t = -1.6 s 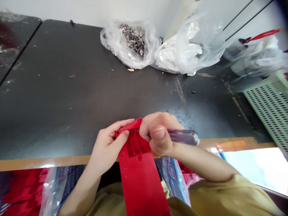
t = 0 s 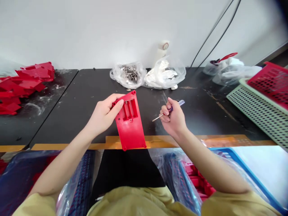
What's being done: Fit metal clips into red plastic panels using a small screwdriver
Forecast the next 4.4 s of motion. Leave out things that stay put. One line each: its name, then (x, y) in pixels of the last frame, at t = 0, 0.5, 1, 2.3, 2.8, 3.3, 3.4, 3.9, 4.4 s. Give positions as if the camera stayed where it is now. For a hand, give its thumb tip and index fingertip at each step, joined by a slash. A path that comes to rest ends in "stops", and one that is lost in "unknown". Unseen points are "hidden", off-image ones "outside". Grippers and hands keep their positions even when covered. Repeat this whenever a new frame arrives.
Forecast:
red plastic panel: (130, 122) (134, 113) (138, 132) (137, 138) (136, 141) (131, 157) (131, 161) (110, 190) (104, 197)
small purple-handled screwdriver: (169, 110) (174, 115) (175, 120) (140, 133) (132, 130) (130, 138) (132, 134) (135, 152) (134, 149)
left hand: (124, 102)/(127, 98) (125, 116)/(133, 109) (131, 139)/(124, 146) (138, 149)/(136, 154) (129, 144)/(121, 152) (125, 163)/(120, 147) (123, 156)/(120, 149) (127, 164)/(123, 167) (124, 157)/(119, 164)
right hand: (167, 98)/(170, 108) (174, 102)/(175, 112) (174, 107)/(175, 118) (146, 143)/(154, 136) (142, 147)/(139, 132) (131, 153)/(140, 156) (128, 151)/(139, 154) (129, 164)/(132, 162) (128, 156)/(127, 161)

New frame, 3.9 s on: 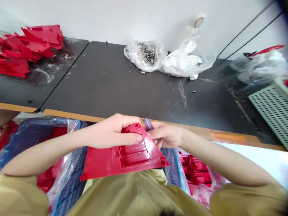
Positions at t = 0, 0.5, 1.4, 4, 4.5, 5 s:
red plastic panel: (124, 155) (116, 161) (126, 154) hidden hidden (135, 173)
small purple-handled screwdriver: (150, 128) (145, 127) (153, 131) (178, 128) (166, 152) (155, 172)
left hand: (143, 136)/(137, 139) (137, 132)/(131, 137) (138, 139)/(129, 140) unknown
right hand: (145, 137)/(144, 137) (139, 132)/(136, 137) (144, 133)/(147, 140) (175, 131)/(171, 130) (168, 153)/(159, 156) (157, 175)/(150, 177)

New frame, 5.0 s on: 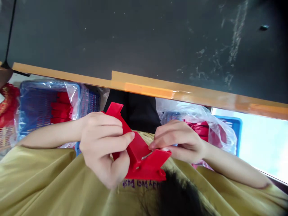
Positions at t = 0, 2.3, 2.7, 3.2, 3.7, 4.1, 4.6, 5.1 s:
red plastic panel: (134, 147) (139, 108) (145, 50) (137, 47) (137, 46) (138, 43) stops
small purple-handled screwdriver: (160, 148) (209, 119) (213, 77) (192, 59) (164, 61) (160, 66) (164, 63) (164, 64)
left hand: (118, 139)/(133, 141) (130, 128)/(126, 127) (142, 69)/(134, 75) (120, 69)/(126, 64) (137, 80)/(140, 48) (139, 73)/(140, 46) (138, 73)/(141, 44) (137, 70)/(141, 46)
right hand: (163, 151)/(152, 152) (212, 110)/(204, 117) (217, 68)/(206, 79) (184, 58)/(180, 65) (158, 65)/(152, 67) (157, 67)/(152, 71) (155, 64)/(157, 72) (156, 65)/(161, 73)

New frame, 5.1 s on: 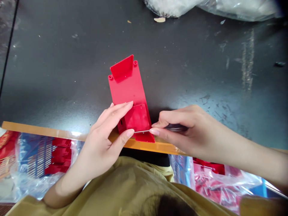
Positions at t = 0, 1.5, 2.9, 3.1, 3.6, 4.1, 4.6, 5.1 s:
left hand: (131, 130)/(135, 104) (130, 133)/(136, 102) (130, 135)/(133, 102) (129, 133)/(134, 101) (130, 134)/(134, 101) (132, 130)/(136, 103) (126, 131)/(134, 102) (132, 129)/(136, 103)
right hand: (153, 130)/(160, 140) (150, 128)/(170, 137) (154, 128)/(160, 138) (153, 127)/(163, 136) (152, 125)/(173, 133) (150, 130)/(170, 139) (149, 131)/(170, 141) (150, 134)/(166, 143)

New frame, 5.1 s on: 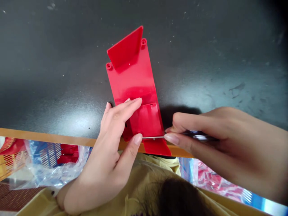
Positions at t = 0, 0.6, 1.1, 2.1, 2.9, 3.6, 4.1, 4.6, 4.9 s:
red plastic panel: (136, 92) (136, 95) (137, 96) (146, 100) (141, 97) (145, 98) (142, 96) (143, 96) (145, 95)
small purple-handled screwdriver: (179, 136) (201, 119) (199, 133) (189, 134) (188, 135) (189, 135) (188, 134) (185, 129) (182, 131)
left hand: (139, 134)/(143, 102) (136, 138)/(141, 100) (135, 135)/(145, 100) (161, 136)/(129, 135) (146, 124)/(135, 114) (141, 131)/(140, 111) (147, 132)/(138, 113) (141, 128)/(132, 115) (150, 134)/(132, 120)
right hand: (164, 142)/(184, 152) (188, 115)/(203, 129) (191, 142)/(190, 142) (184, 133)/(188, 135) (181, 134)/(187, 137) (179, 136)/(184, 142) (177, 133)/(184, 142) (172, 131)/(180, 134) (173, 129)/(180, 133)

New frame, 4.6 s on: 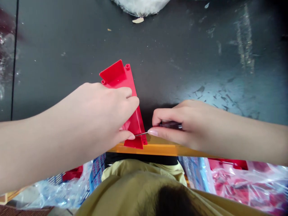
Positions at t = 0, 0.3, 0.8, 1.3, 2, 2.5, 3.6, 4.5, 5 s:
left hand: (126, 130)/(117, 119) (131, 134)/(116, 123) (125, 123)/(119, 118) (131, 125)/(125, 115) (130, 128)/(131, 114) (132, 130)/(129, 117) (130, 130)/(135, 114) (133, 137)/(133, 115) (137, 131)/(131, 116)
right hand: (149, 130)/(159, 133) (150, 129)/(159, 132) (150, 129)/(162, 137) (148, 127)/(163, 136) (154, 132)/(160, 141) (154, 130)/(161, 138) (155, 130)/(164, 139) (156, 129)/(171, 139) (155, 127)/(169, 135)

